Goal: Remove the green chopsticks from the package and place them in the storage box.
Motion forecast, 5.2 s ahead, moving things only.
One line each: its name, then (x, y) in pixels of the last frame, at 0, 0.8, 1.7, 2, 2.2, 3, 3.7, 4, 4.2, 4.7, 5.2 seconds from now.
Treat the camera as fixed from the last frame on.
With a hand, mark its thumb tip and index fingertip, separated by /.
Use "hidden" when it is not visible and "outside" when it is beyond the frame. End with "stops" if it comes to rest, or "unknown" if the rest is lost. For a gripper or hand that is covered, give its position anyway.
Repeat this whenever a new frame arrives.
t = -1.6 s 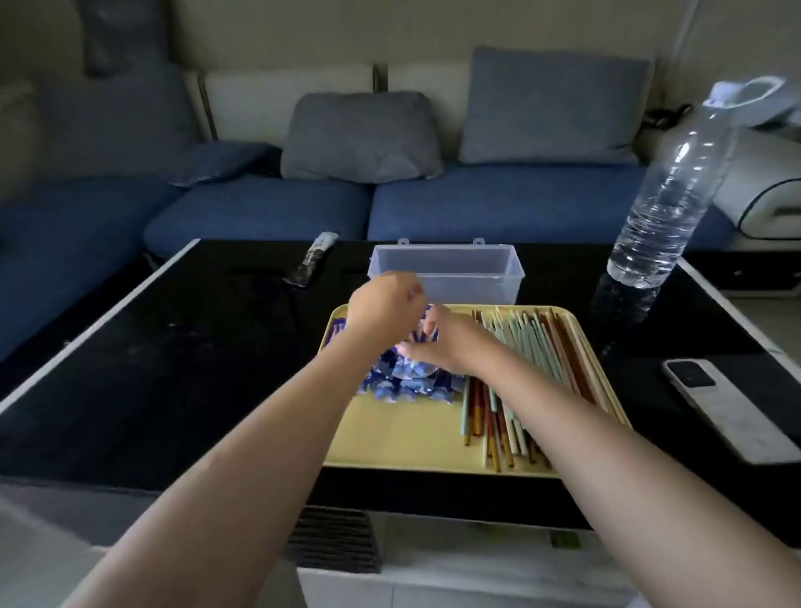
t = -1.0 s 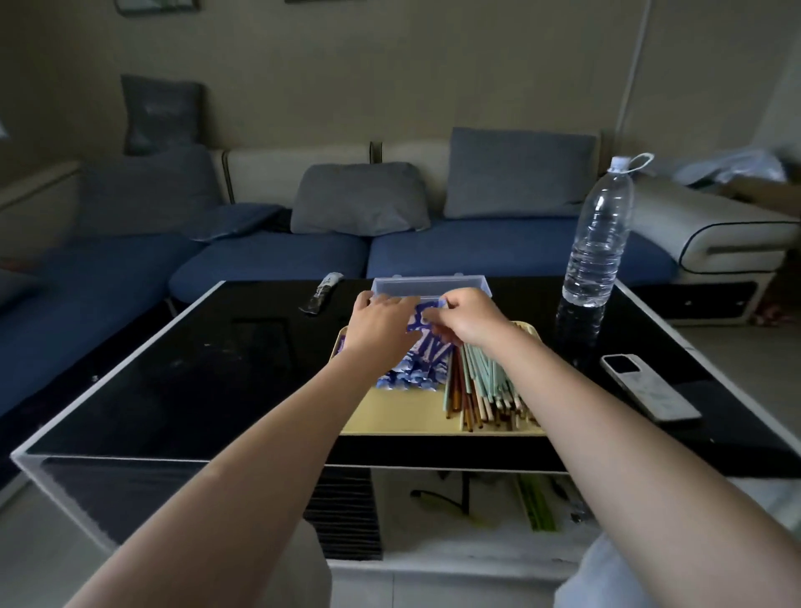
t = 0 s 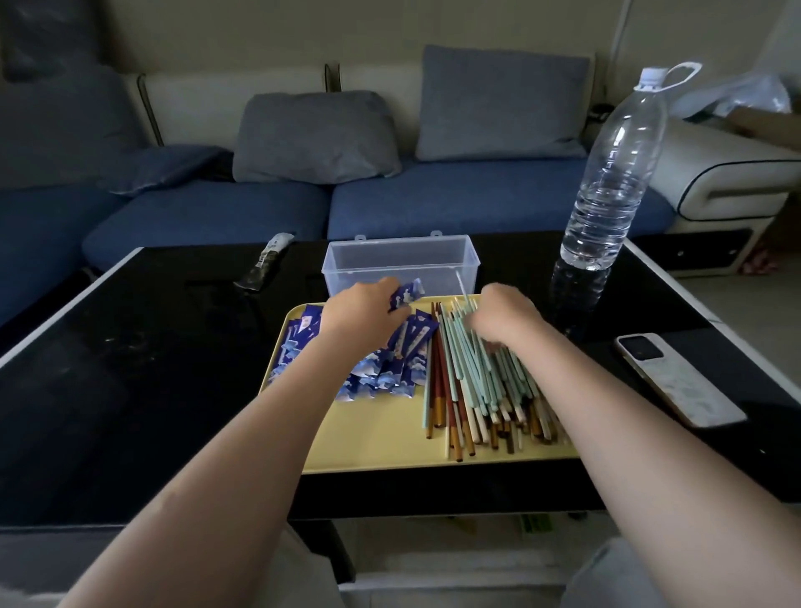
blue paper chopstick sleeve: (398, 298) (384, 315) (384, 347) (388, 349) (389, 349) (383, 348) (377, 347) (381, 347) (380, 341) (387, 267) (368, 269)
green chopstick: (464, 293) (419, 301) (400, 280) (402, 279) (402, 280) (398, 282) (429, 286) (425, 282) (428, 279) (410, 253) (409, 260)
green chopstick: hidden hidden hidden hidden hidden (448, 302) (471, 261) (438, 276) (434, 282) (412, 258) (410, 263)
left hand: (405, 296)/(389, 295) (396, 315)/(376, 318) (403, 299)/(389, 313) (407, 305)/(392, 316) (407, 305)/(392, 316) (401, 305)/(389, 317) (411, 309)/(410, 311) (414, 305)/(412, 309) (412, 301)/(408, 304) (388, 262)/(390, 273) (336, 290)/(338, 263)
right hand: (472, 316)/(481, 321) (444, 290)/(432, 293) (491, 335)/(498, 332) (478, 334)/(485, 333) (482, 332)/(485, 331) (451, 284)/(438, 277) (460, 259)/(448, 274) (429, 269)/(434, 276) (449, 264)/(440, 256) (422, 251)/(419, 247) (427, 253)/(421, 259)

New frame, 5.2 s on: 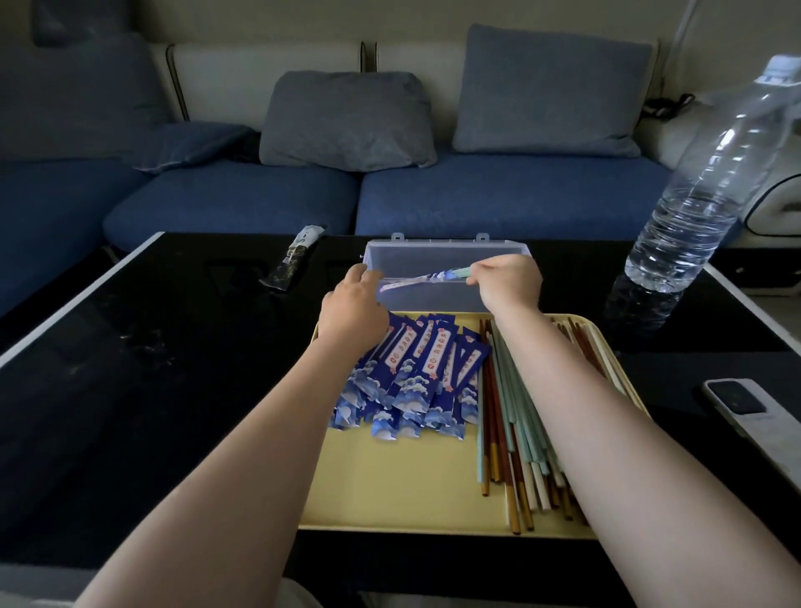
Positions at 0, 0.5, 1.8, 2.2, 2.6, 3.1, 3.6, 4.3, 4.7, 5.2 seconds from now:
blue paper chopstick sleeve: (414, 280) (419, 304) stops
blue paper chopstick sleeve: hidden hidden (453, 330) (447, 322) (438, 332) (440, 337) (449, 346) (416, 388) (419, 389) (431, 390)
green chopstick: hidden hidden hidden hidden hidden hidden (498, 347) (537, 289) (535, 293) (488, 325)
left hand: (375, 301)/(378, 269) (380, 308)/(378, 266) (444, 347)/(424, 326) (455, 345)/(438, 319) (439, 357)/(433, 350) (443, 353)/(440, 341) (460, 354)/(455, 358) (441, 341)/(451, 373) (446, 339)/(455, 372) (455, 344)/(464, 364)
right hand: (481, 265)/(473, 270) (463, 283)/(476, 257) (520, 317)/(517, 336) (502, 374)/(511, 373) (497, 379)/(509, 367) (497, 377)/(510, 363) (483, 361)/(504, 362) (543, 281)/(519, 295) (537, 285)/(514, 298) (509, 322)/(487, 304)

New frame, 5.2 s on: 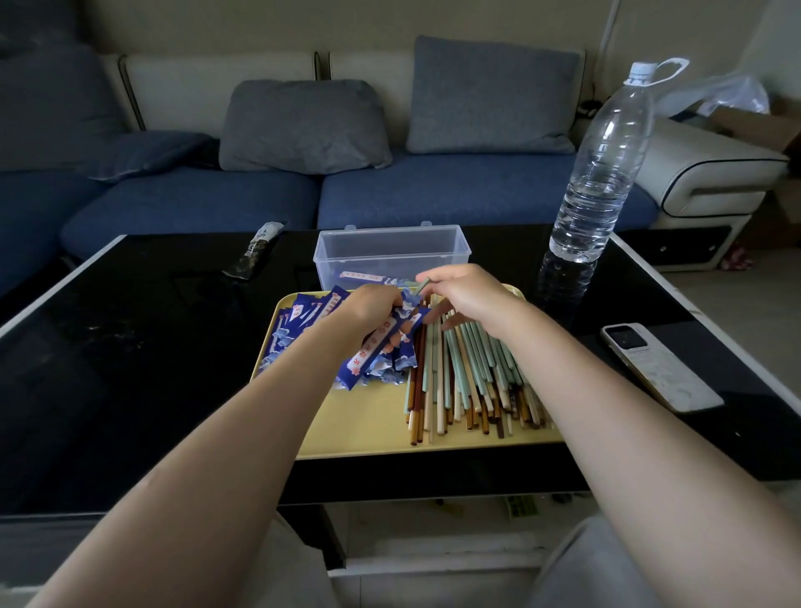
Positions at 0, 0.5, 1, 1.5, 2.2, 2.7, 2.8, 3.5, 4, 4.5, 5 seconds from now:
blue paper chopstick sleeve: (374, 343) (389, 353) (394, 350) (367, 346) (367, 340) (390, 304) (400, 286) (375, 248) (365, 281) stops
green chopstick: (422, 288) (432, 306) (424, 300) (409, 291) (418, 288) (419, 281) (419, 279) (425, 242) (411, 277) hidden hidden
green chopstick: hidden hidden (447, 289) (463, 244) (436, 264) (418, 278) (417, 275) (424, 239) (411, 273) hidden hidden
left hand: (393, 304)/(401, 320) (413, 311)/(413, 343) (404, 312)/(412, 328) (382, 305)/(393, 325) (386, 295)/(395, 322) (391, 286)/(396, 299) (388, 278)/(394, 296) (350, 280)/(354, 262) (351, 287)/(353, 276) (355, 290)/(351, 254) (377, 322)/(379, 328)
right hand: (438, 284)/(420, 272) (451, 344)/(464, 336) (439, 310)/(455, 312) (452, 254)/(444, 258) (440, 258)/(454, 252) (426, 265)/(417, 266) (428, 269)/(420, 267) (431, 238)/(431, 234) (428, 247)/(413, 241) (395, 313)/(416, 317) (388, 339)/(412, 346)

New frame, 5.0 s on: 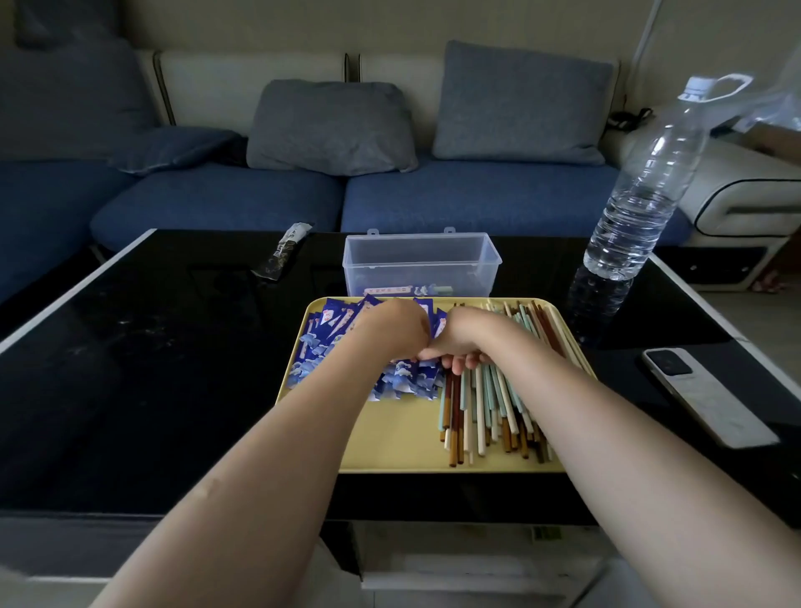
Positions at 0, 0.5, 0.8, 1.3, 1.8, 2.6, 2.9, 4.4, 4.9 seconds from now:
blue paper chopstick sleeve: hidden (430, 314) (451, 301) (401, 350) (388, 358) (390, 359) (393, 358) (437, 364) (440, 368)
green chopstick: hidden hidden hidden hidden hidden (460, 357) (454, 360) (475, 311) (468, 311)
left hand: (411, 333)/(411, 338) (414, 323)/(415, 294) (450, 300)/(449, 282) (437, 288)/(432, 323) (421, 303)/(426, 348) (428, 306)/(422, 347) (427, 302)/(426, 346) (467, 328)/(471, 338) (464, 339)/(464, 344)
right hand: (422, 352)/(447, 360) (449, 322)/(447, 327) (472, 288)/(466, 289) (473, 362)/(452, 367) (473, 366)/(460, 374) (477, 371)/(459, 370) (469, 346)/(450, 344) (514, 339)/(524, 335) (502, 350)/(508, 348)

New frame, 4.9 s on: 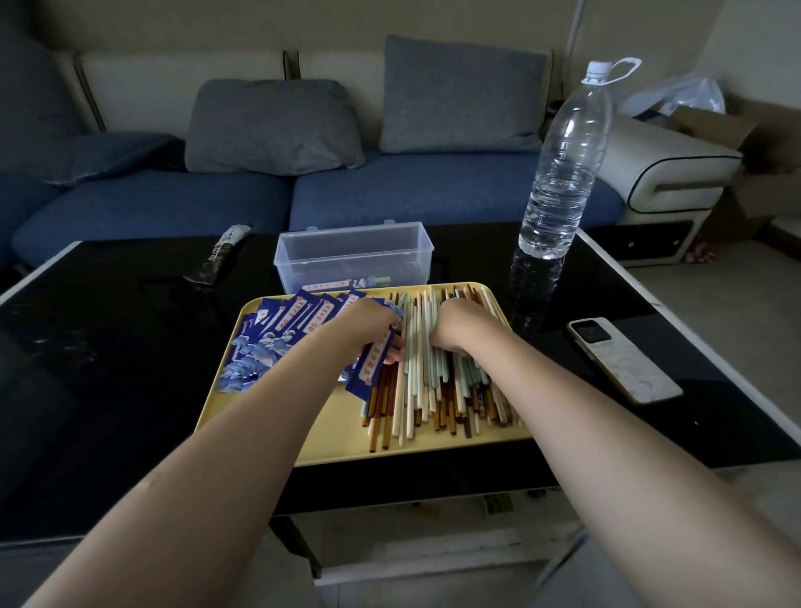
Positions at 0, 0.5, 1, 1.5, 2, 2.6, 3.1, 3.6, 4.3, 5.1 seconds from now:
blue paper chopstick sleeve: (373, 356) (374, 346) (347, 345) (342, 341) (369, 271) (362, 244) (350, 280) (350, 280) hidden hidden
green chopstick: (397, 298) (397, 289) (396, 296) (392, 284) (387, 267) (413, 241) hidden hidden hidden hidden
green chopstick: (437, 323) (438, 264) (441, 244) (405, 267) (386, 264) (413, 238) hidden hidden hidden hidden
blue paper chopstick sleeve: hidden hidden hidden hidden hidden (354, 334) (354, 334) (353, 336) (397, 321) (408, 305)
left hand: (394, 326)/(396, 331) (396, 311)/(398, 313) (370, 301)/(376, 333) (367, 288)/(375, 316) (348, 259)/(354, 268) (333, 285)/(332, 249) (329, 289)/(332, 266) (330, 297)/(331, 258) (392, 319)/(401, 274) (408, 309)/(391, 316)
right hand: (435, 334)/(443, 331) (438, 278)/(425, 270) (457, 229)/(437, 241) (400, 253)/(411, 254) (401, 260)/(393, 256) (417, 240)/(421, 238) (394, 258)/(387, 247) (353, 317)/(379, 324) (387, 315)/(391, 310) (451, 338)/(460, 331)

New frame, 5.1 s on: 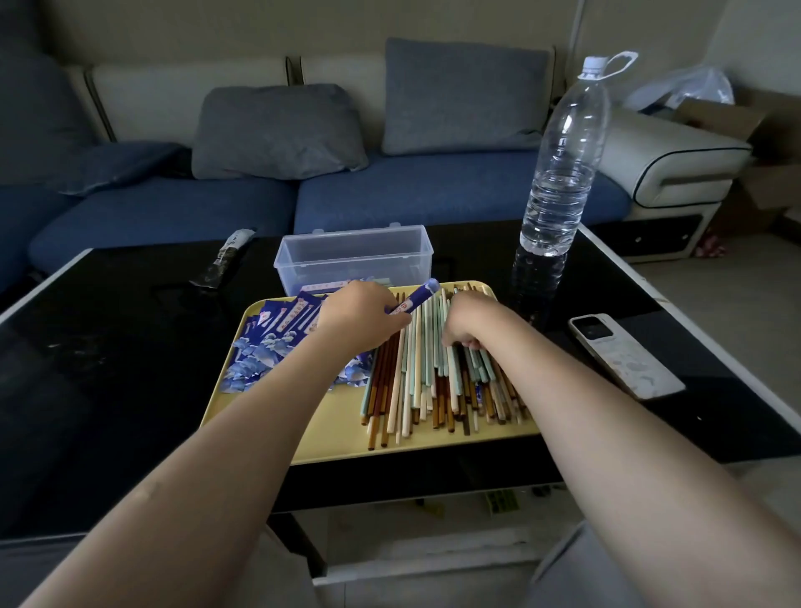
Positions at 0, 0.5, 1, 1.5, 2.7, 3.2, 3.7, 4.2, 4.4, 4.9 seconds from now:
blue paper chopstick sleeve: (407, 305) (375, 302) (361, 316) (347, 338) (370, 354) (364, 350) (343, 351) (338, 347) (337, 348) (342, 327)
green chopstick: (449, 333) (431, 279) (428, 239) (433, 236) (411, 305) (402, 297) (398, 298) (386, 289) stops
green chopstick: hidden hidden hidden hidden (455, 329) (425, 287) (427, 256) (393, 279) (381, 285) (382, 287)
left hand: (406, 308)/(390, 316) (390, 309)/(387, 293) (395, 295)/(393, 315) (374, 273)/(398, 318) (400, 318)/(398, 330) (390, 315)/(394, 323) (371, 316)/(379, 323) (366, 307)/(374, 314) (364, 309)/(371, 317) (360, 301)/(365, 313)
right hand: (450, 336)/(459, 330) (436, 274)/(424, 268) (426, 232)/(412, 247) (427, 234)/(423, 243) (455, 333)/(466, 326) (429, 274)/(423, 271) (442, 230)/(426, 249) (387, 268)/(399, 292) (404, 265)/(407, 257) (394, 281)/(392, 283)

